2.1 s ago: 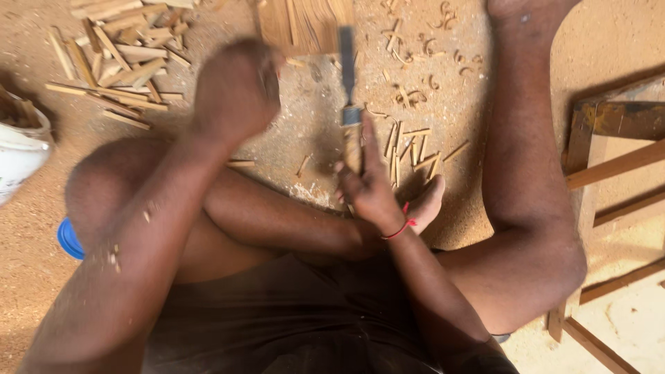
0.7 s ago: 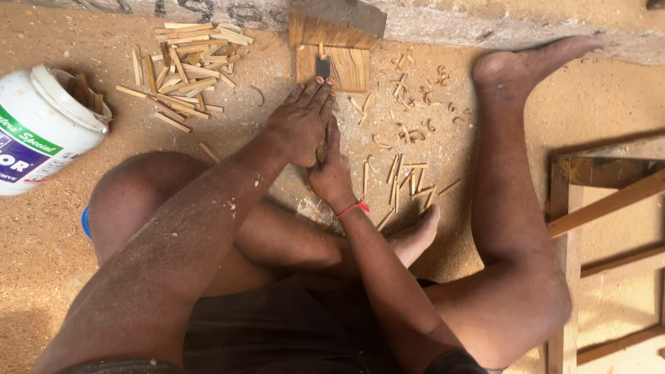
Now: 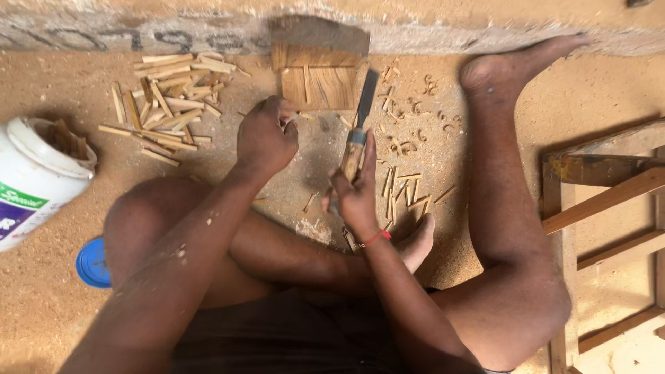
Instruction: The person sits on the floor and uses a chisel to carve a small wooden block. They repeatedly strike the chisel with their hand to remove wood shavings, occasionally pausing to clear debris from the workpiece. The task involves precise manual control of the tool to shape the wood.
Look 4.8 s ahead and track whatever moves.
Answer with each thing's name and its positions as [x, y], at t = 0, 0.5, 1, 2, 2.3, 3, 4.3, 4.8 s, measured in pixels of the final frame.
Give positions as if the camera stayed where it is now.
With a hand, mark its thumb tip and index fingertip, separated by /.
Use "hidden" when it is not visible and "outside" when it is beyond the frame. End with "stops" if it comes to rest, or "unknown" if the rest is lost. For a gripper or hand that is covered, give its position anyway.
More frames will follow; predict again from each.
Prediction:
wood-handled chisel: [357, 136] [313, 150] [327, 131] [322, 163] [319, 160] [377, 154] [406, 147] [380, 158]
left hand: [291, 129]/[288, 111] [300, 148]/[313, 112] [309, 127]/[321, 94] [311, 88]/[297, 86] [308, 155]/[321, 120] [283, 101]/[300, 83] [184, 120]/[190, 115] unknown
right hand: [335, 177]/[374, 135] [305, 186]/[328, 139] [314, 166]/[340, 126] [315, 194]/[335, 146] [315, 193]/[337, 150] [355, 191]/[391, 149] [385, 192]/[412, 158] [544, 35]/[606, 11]

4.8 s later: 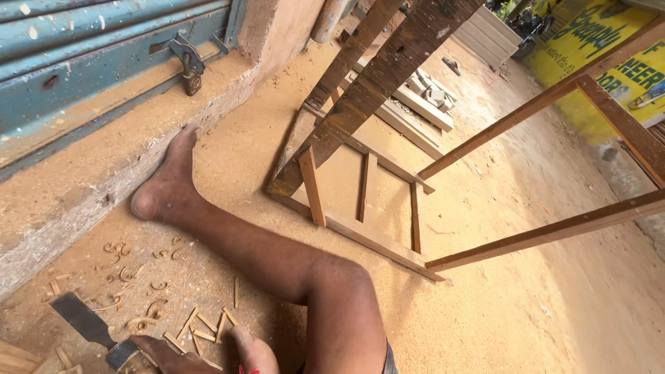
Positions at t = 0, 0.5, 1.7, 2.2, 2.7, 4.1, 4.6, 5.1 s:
wood-handled chisel: [122, 354] [118, 353] outside outside outside outside outside outside
right hand: [132, 162]/[159, 117] [113, 277]/[128, 214] outside outside outside outside outside outside

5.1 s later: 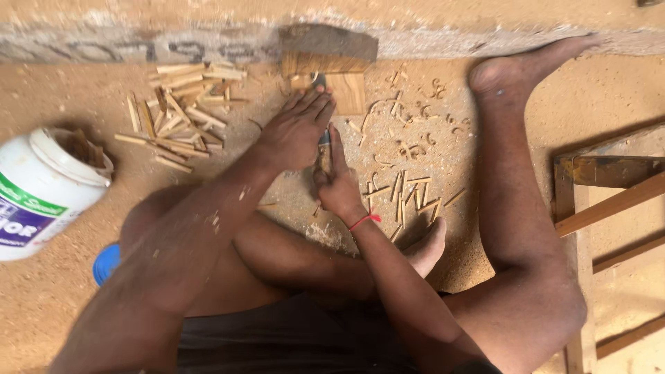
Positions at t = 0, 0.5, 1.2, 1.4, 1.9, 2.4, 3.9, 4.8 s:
wood-handled chisel: [323, 137] [373, 160] [382, 156] [384, 156] [375, 157] [346, 169] [395, 146] [447, 157]
thin wooden stick: [314, 78] [319, 86] [358, 126] [344, 128] [327, 82] [327, 85] [334, 89] hidden
left hand: [312, 135]/[326, 97] [319, 104]/[307, 97] [342, 128]/[347, 118] [337, 128]/[342, 118] [327, 93]/[319, 94] [324, 96]/[317, 97] [324, 103]/[311, 82] [169, 117]/[170, 112]
right hand: [321, 172]/[340, 124] [353, 192]/[386, 153] [363, 189]/[397, 150] [364, 188]/[399, 148] [357, 191]/[387, 149] [336, 203]/[357, 158] [376, 182]/[412, 140] [419, 197]/[464, 149]

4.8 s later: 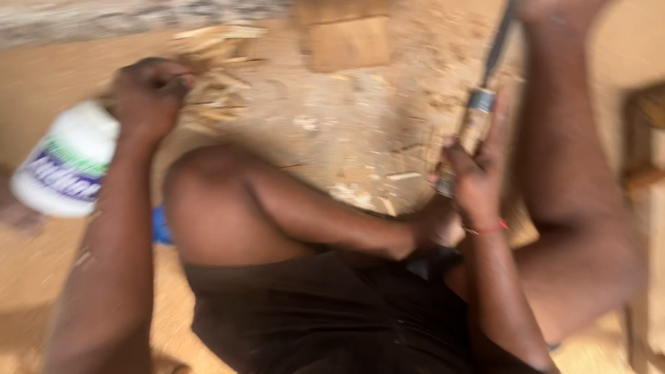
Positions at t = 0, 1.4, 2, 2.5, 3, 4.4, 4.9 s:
wood-handled chisel: [480, 101] [408, 119] [370, 130] [364, 128] [360, 110] [356, 94] [404, 94]
left hand: [188, 80]/[189, 75] [339, 55]/[322, 48] [350, 48]/[333, 45] [355, 111]/[357, 86] [348, 137]/[357, 64] [342, 114]/[356, 52] [342, 64]/[332, 55]
right hand: [445, 149]/[501, 90] [392, 160]/[424, 107] [367, 170]/[383, 124] [365, 167]/[378, 122] [357, 146]/[374, 97] [352, 128]/[370, 78] [380, 131]/[418, 91]

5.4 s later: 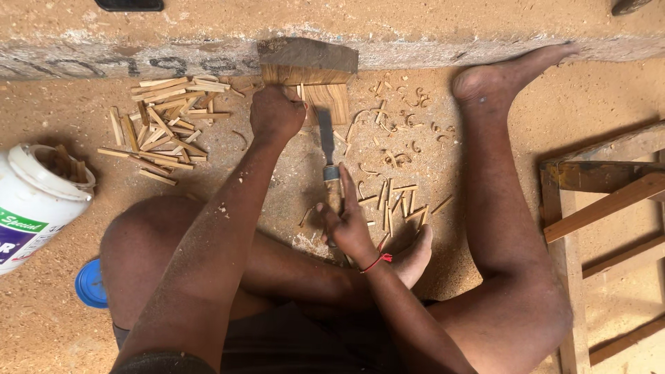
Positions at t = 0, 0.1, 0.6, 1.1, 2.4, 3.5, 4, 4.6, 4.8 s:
wood-handled chisel: [330, 172] [327, 174] [316, 179] [313, 146] [380, 176] [360, 199] [362, 195] [316, 179] [315, 179]
thin wooden stick: hidden hidden hidden hidden hidden [319, 112] [311, 95] stops
left hand: [303, 102]/[296, 100] [300, 103]/[295, 102] [304, 191]/[314, 142] [303, 147]/[317, 108] [165, 128]/[174, 122] [295, 124]/[296, 116] [302, 110]/[294, 104] [293, 168]/[313, 140] [296, 193]/[318, 147]
right hand: [320, 206]/[344, 163] [317, 211]/[340, 168] [309, 209]/[332, 169] [306, 177]/[329, 133] [363, 215]/[391, 171] [344, 234]/[369, 191] [349, 238]/[372, 187] [313, 220]/[331, 173] [312, 220]/[330, 175]

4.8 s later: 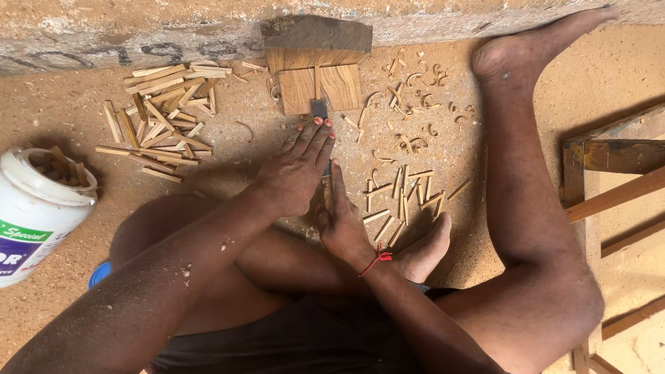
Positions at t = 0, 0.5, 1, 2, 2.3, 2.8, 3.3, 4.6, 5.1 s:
wood-handled chisel: [325, 167] [326, 135] [340, 170] [346, 166] [333, 164] [331, 133] [415, 141] [355, 135] [334, 158]
left hand: [306, 183]/[327, 133] [314, 166]/[332, 97] [322, 182]/[339, 137] [329, 174]/[351, 130] [323, 182]/[335, 127] [322, 148]/[334, 88] [324, 85]/[308, 79] [331, 166]/[348, 111] [321, 182]/[333, 122]
right hand: [323, 210]/[341, 163] [318, 178]/[341, 124] [341, 213]/[357, 159] [344, 208]/[362, 158] [329, 208]/[351, 157] [321, 172]/[345, 121] [390, 183]/[429, 138] [340, 183]/[365, 129] [333, 198]/[351, 146]

